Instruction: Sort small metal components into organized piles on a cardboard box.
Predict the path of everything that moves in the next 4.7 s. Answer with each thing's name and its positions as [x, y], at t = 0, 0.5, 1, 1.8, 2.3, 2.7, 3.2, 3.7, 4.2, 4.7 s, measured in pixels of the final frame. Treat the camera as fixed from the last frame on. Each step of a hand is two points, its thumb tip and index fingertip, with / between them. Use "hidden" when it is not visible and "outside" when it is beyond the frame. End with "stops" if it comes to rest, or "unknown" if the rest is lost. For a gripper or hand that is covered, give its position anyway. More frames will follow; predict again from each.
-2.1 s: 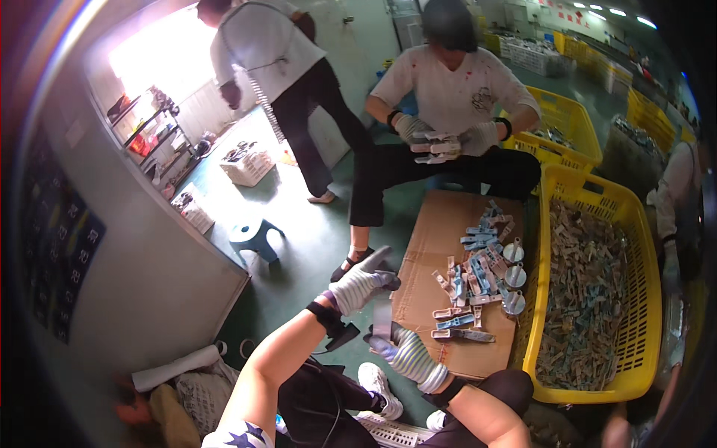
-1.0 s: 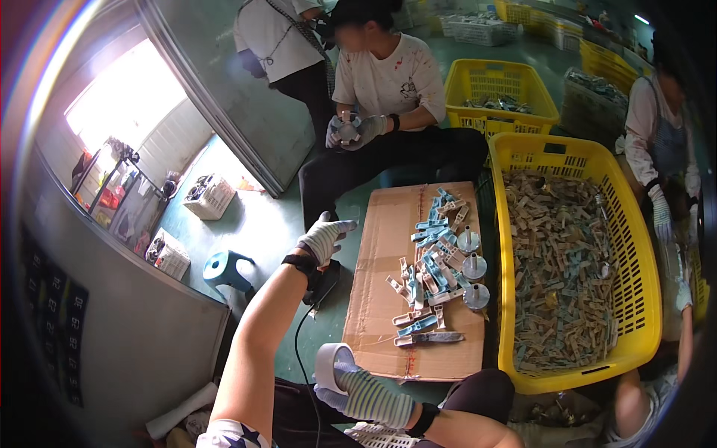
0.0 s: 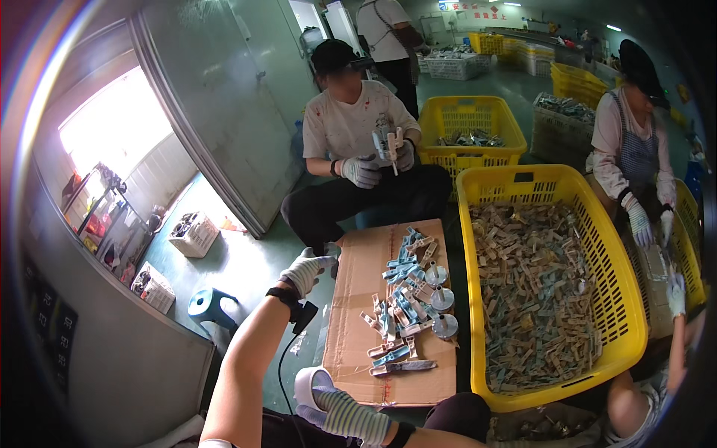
roll of clear tape: [311, 390] [311, 391] [312, 389] [312, 399] [318, 442] [311, 447] [333, 438] [331, 435] [336, 433] [340, 426]
left hand: [337, 261]/[316, 251] [335, 260]/[317, 249] [340, 260]/[325, 251] [337, 270]/[332, 271] [306, 368]/[305, 348] [326, 429]/[336, 415] [333, 433]/[348, 422] [337, 427]/[348, 422] [339, 424]/[347, 421] [341, 416]/[347, 415]
right hand: [302, 411]/[305, 400] [301, 409]/[303, 401] [303, 410]/[305, 400] [304, 406]/[304, 400] outside/[316, 445] outside [325, 434]/[320, 437] [323, 441]/[319, 441] [332, 437]/[328, 434] [379, 431]/[376, 433]

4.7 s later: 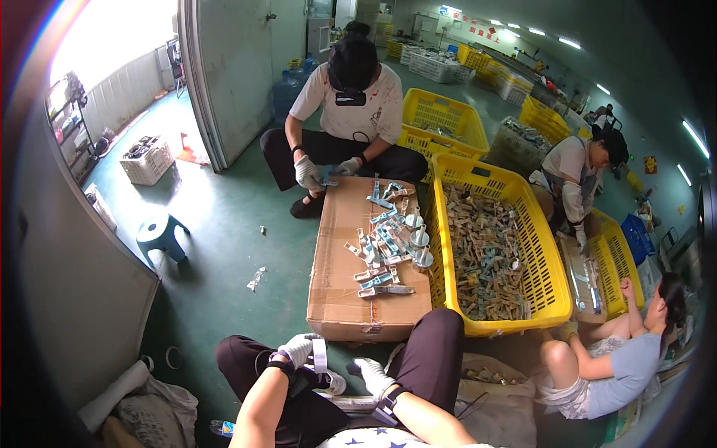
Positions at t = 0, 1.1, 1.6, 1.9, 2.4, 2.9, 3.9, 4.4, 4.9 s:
right hand: [355, 362]/[351, 364] [337, 369]/[333, 370] [337, 371]/[333, 371] [337, 370]/[333, 371] [337, 371]/[333, 371] [334, 370]/[331, 369] [338, 372]/[334, 373] stops

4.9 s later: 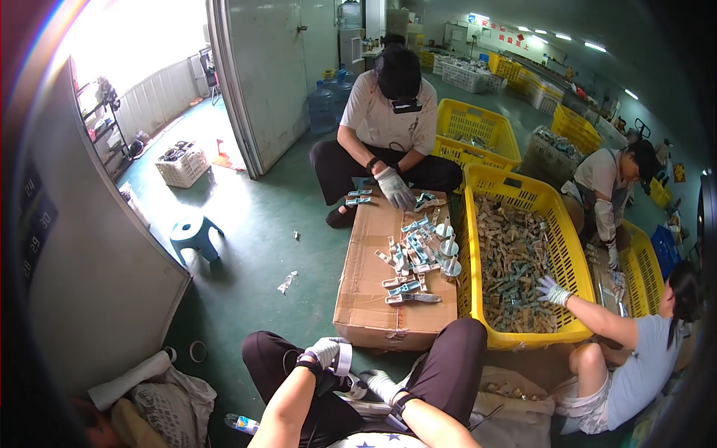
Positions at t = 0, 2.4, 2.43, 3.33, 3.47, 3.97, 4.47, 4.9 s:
roll of clear tape: [343, 358] [346, 352] [350, 350] [350, 351] [358, 351] [346, 352] [344, 353] [352, 351]
left hand: [346, 348]/[353, 346] [336, 351]/[334, 348] [340, 351]/[339, 347] [346, 346]/[349, 349] [357, 345]/[360, 346] [333, 350]/[335, 348] [334, 344]/[337, 347] [338, 354]/[342, 351]

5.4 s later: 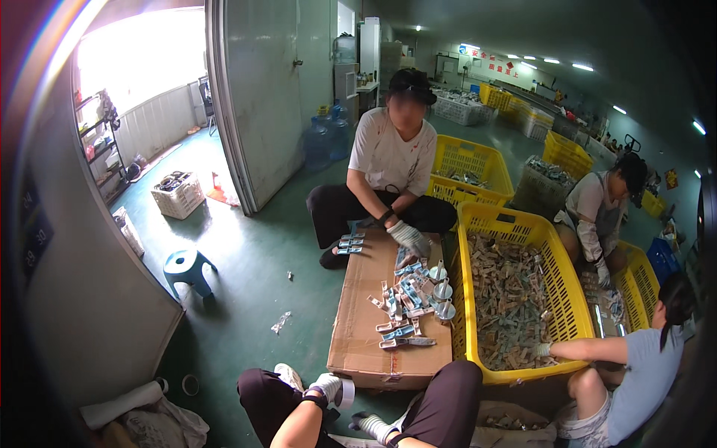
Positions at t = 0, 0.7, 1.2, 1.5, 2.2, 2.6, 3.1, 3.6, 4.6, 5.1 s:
left hand: [338, 393]/[340, 390] [336, 395]/[337, 394] [350, 385]/[350, 387] [349, 394]/[350, 396] [344, 397]/[341, 398] [349, 393]/[343, 393] [351, 392]/[345, 391] [346, 392]/[341, 392] [336, 379]/[330, 382] [352, 389]/[347, 393]
right hand: [439, 412]/[434, 415] [353, 420]/[349, 423] [361, 414]/[358, 414] [361, 411]/[357, 410] unknown

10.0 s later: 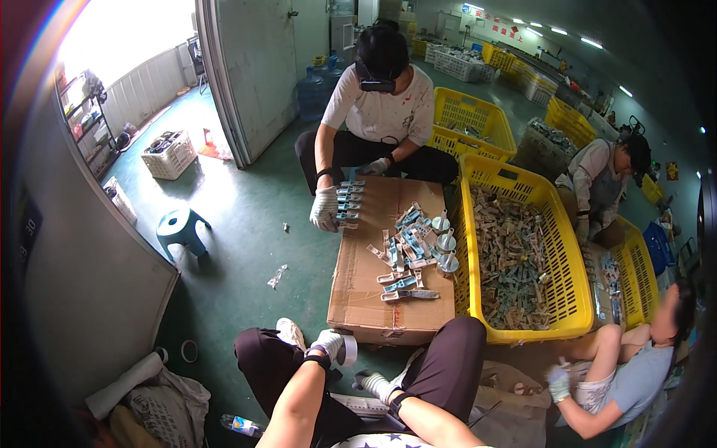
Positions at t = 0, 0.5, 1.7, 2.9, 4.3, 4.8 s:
roll of clear tape: [348, 351] [349, 351] [349, 351] [349, 351] [343, 364] [334, 371]
left hand: [339, 337]/[345, 338] [339, 339]/[345, 339] [343, 348]/[347, 341] [343, 342]/[347, 339] [342, 353]/[354, 351] [341, 357]/[343, 354]

